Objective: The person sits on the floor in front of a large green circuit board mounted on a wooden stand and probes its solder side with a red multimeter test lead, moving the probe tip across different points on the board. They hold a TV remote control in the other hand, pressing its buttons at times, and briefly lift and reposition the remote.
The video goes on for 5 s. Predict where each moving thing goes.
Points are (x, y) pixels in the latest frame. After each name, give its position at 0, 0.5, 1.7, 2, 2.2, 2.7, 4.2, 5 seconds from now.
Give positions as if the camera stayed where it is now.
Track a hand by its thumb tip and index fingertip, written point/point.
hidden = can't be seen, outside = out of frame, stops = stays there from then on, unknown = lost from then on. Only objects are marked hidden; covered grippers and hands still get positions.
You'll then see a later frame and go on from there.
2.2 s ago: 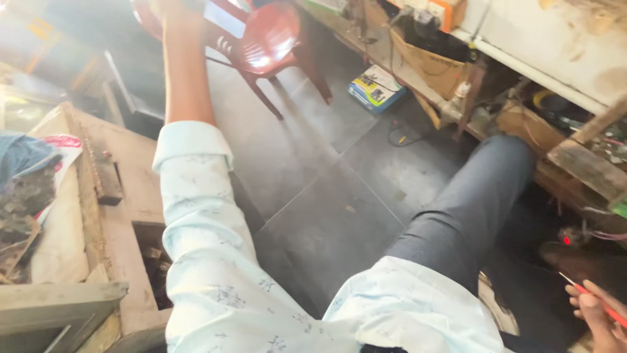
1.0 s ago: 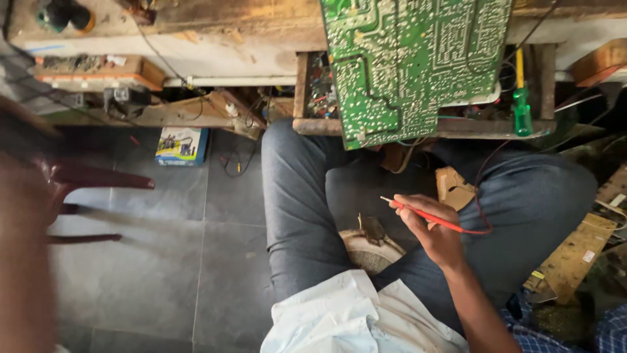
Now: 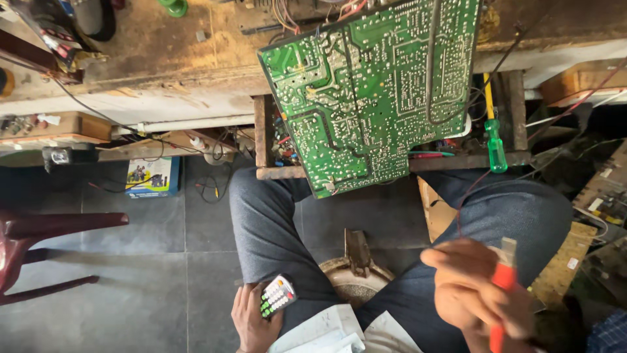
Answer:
red multimeter test probe: (502, 289) (503, 293) outside outside outside (507, 187) (471, 184) (514, 157)
TV remote with white and green buttons: (276, 296) (278, 292) (280, 284) (280, 281) (274, 286) (274, 288) (275, 284) (276, 278)
right hand: (480, 315)/(493, 283) (485, 349)/(481, 304) outside outside outside (486, 164)/(493, 145) (448, 173)/(450, 162) (488, 135)/(495, 126)

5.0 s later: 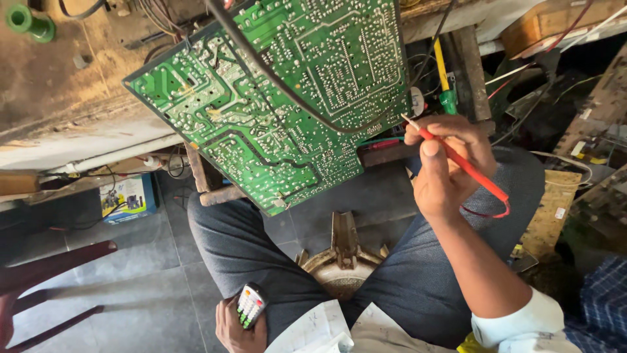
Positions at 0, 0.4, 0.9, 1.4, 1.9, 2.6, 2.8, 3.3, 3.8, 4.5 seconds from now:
red multimeter test probe: (462, 164) (458, 167) (464, 171) (466, 174) (457, 178) (425, 186) (421, 188) (411, 194) (401, 207) (377, 209)
right hand: (429, 140)/(437, 125) (424, 147)/(431, 132) (429, 150)/(436, 135) (428, 150)/(436, 137) (417, 155)/(429, 141) (390, 168)/(400, 152) (386, 171)/(395, 155) (378, 175)/(385, 163) (371, 194)/(375, 179) (364, 208)/(355, 197)

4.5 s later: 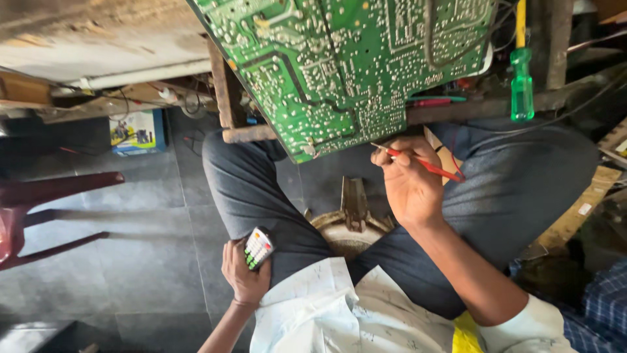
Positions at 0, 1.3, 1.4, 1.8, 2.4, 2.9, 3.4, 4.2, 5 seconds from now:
red multimeter test probe: (419, 162) (403, 163) (404, 163) (397, 166) (385, 170) (383, 170) (378, 171) (382, 179) (393, 180)
left hand: (265, 254)/(249, 238) (263, 258)/(249, 243) (264, 257)/(249, 242) (263, 256)/(248, 242) (262, 258)/(248, 244) (262, 256)/(247, 243) (248, 259)/(228, 241) (259, 262)/(243, 247) (258, 263)/(244, 249)
right hand: (406, 159)/(397, 146) (395, 158)/(384, 148) (394, 158)/(383, 148) (389, 159)/(380, 151) (384, 162)/(373, 153) (385, 164)/(372, 154) (382, 165)/(367, 155) (387, 171)/(370, 163) (390, 176)/(380, 163)

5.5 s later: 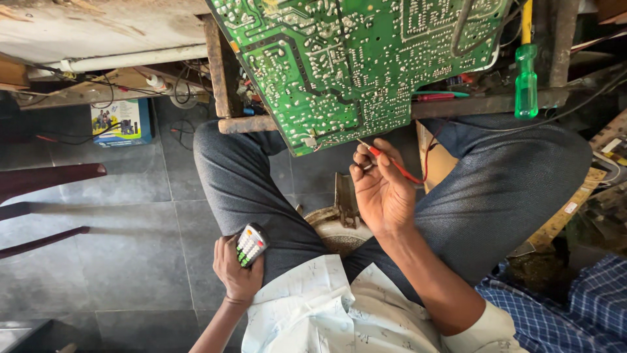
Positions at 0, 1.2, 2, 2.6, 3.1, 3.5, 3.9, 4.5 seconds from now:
right hand: (387, 160)/(380, 143) (383, 156)/(378, 139) (384, 156)/(377, 140) (384, 156)/(377, 140) (385, 157)/(378, 141) (384, 156)/(378, 139) (384, 156)/(378, 139) (372, 155)/(369, 143)

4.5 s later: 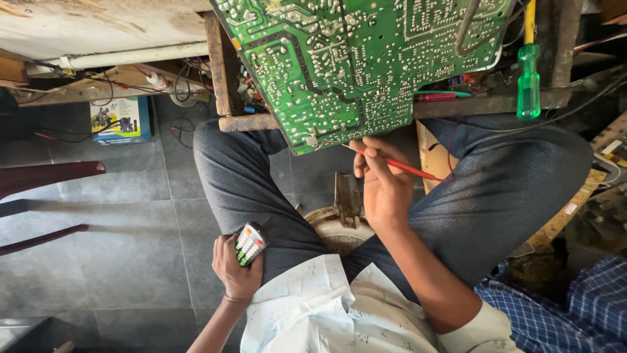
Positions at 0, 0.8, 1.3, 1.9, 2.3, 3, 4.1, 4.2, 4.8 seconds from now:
red multimeter test probe: (397, 164) (394, 153) (392, 150) (391, 148) (394, 151) stops
right hand: (373, 153)/(370, 141) (362, 140)/(354, 137) (361, 139)/(358, 139) (361, 137)/(360, 140) (363, 135)/(357, 134) (363, 138)/(357, 136) (364, 137)/(359, 136) (364, 137)/(359, 136) (371, 135)/(366, 136)

